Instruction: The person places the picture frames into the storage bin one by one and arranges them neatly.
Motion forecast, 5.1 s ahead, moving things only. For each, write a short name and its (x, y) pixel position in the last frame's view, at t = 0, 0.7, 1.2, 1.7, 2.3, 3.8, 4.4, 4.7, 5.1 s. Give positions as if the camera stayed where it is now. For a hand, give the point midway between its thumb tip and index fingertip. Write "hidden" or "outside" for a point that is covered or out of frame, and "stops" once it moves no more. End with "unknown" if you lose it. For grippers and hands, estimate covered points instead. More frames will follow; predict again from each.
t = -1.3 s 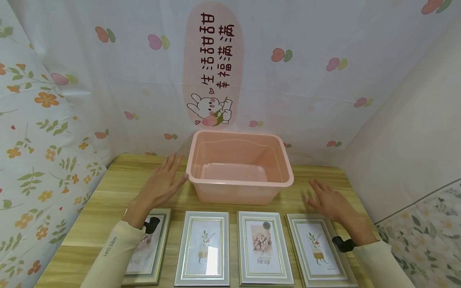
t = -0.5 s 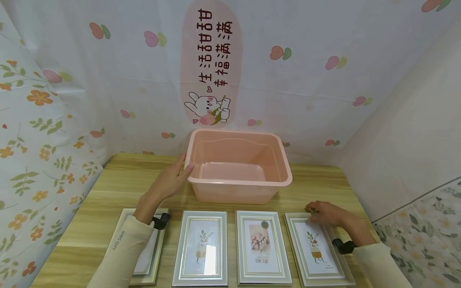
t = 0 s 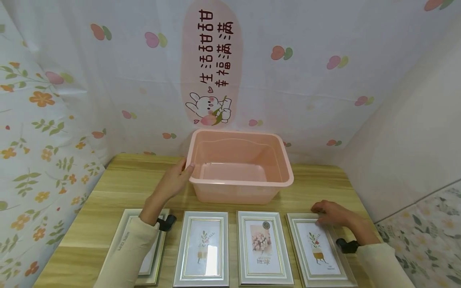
cream picture frame with potted plant print: (318, 249) (318, 248) (317, 248) (316, 236) (317, 238) (318, 198) (318, 177) (320, 167) (323, 153)
right hand: (317, 218) (326, 220) (325, 218) (323, 201) (325, 210) (337, 175) (342, 162) (347, 153) (352, 138)

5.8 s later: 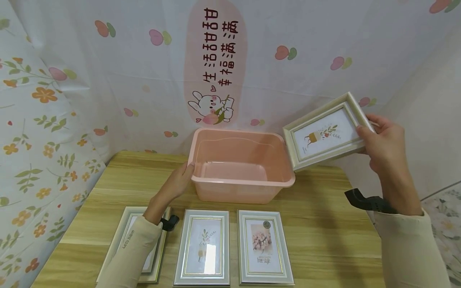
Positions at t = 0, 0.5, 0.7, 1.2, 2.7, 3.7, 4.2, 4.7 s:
cream picture frame with potted plant print: (326, 133) (309, 129) (301, 129) (291, 131) (284, 144) (282, 150) (278, 153) (276, 156)
right hand: (362, 119) (347, 113) (338, 115) (327, 118) (312, 128) (304, 136) (297, 142) (292, 146)

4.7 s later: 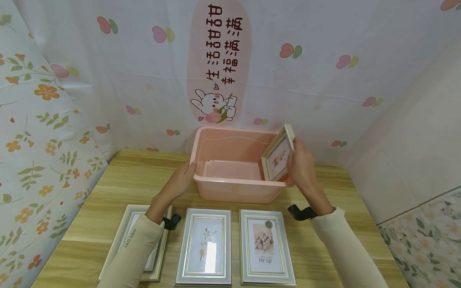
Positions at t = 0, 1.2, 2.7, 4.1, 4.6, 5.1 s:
right hand: (295, 145) (289, 153) (307, 167) (275, 217) stops

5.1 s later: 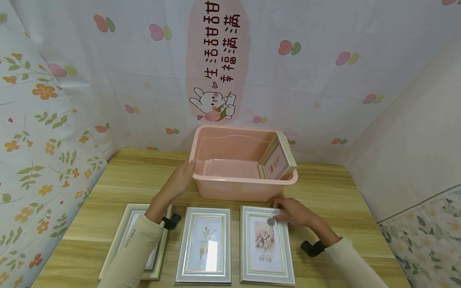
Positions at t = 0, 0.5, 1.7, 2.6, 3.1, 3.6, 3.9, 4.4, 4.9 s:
white picture frame with pink bouquet print: (266, 243) (268, 243) (269, 224) (269, 191) (274, 160) (273, 137) (269, 138) (266, 147) (269, 151)
right hand: (277, 215) (277, 214) (283, 202) (295, 169) (306, 146) (309, 133) (303, 135) (294, 140) (293, 141)

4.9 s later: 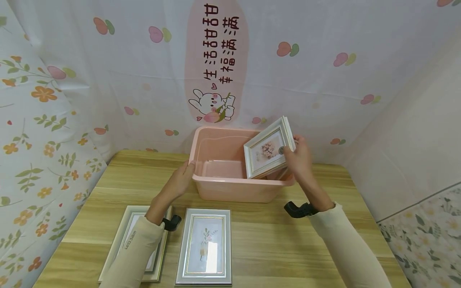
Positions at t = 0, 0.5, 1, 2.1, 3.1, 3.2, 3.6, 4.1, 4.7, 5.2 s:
white picture frame with pink bouquet print: (268, 151) (269, 157) (268, 159) stops
right hand: (292, 142) (286, 143) (285, 146) (281, 151) (280, 152) (280, 152) (273, 153) (252, 174) (235, 211) (231, 214)

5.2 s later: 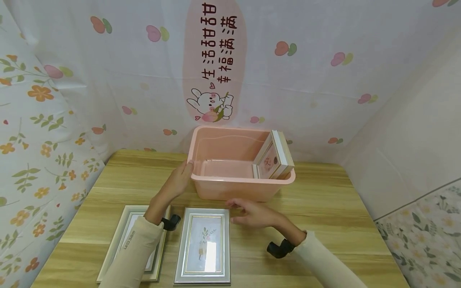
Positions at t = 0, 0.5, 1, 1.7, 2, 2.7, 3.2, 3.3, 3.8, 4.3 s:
white picture frame with potted plant print: (204, 245) (204, 245) (204, 247) (204, 249) (203, 250) (205, 249) (210, 251) (211, 250) (217, 233) (225, 214)
right hand: (230, 214) (224, 218) (223, 217) (224, 220) (224, 221) (222, 220) (227, 224) (226, 223) (231, 213) (242, 192)

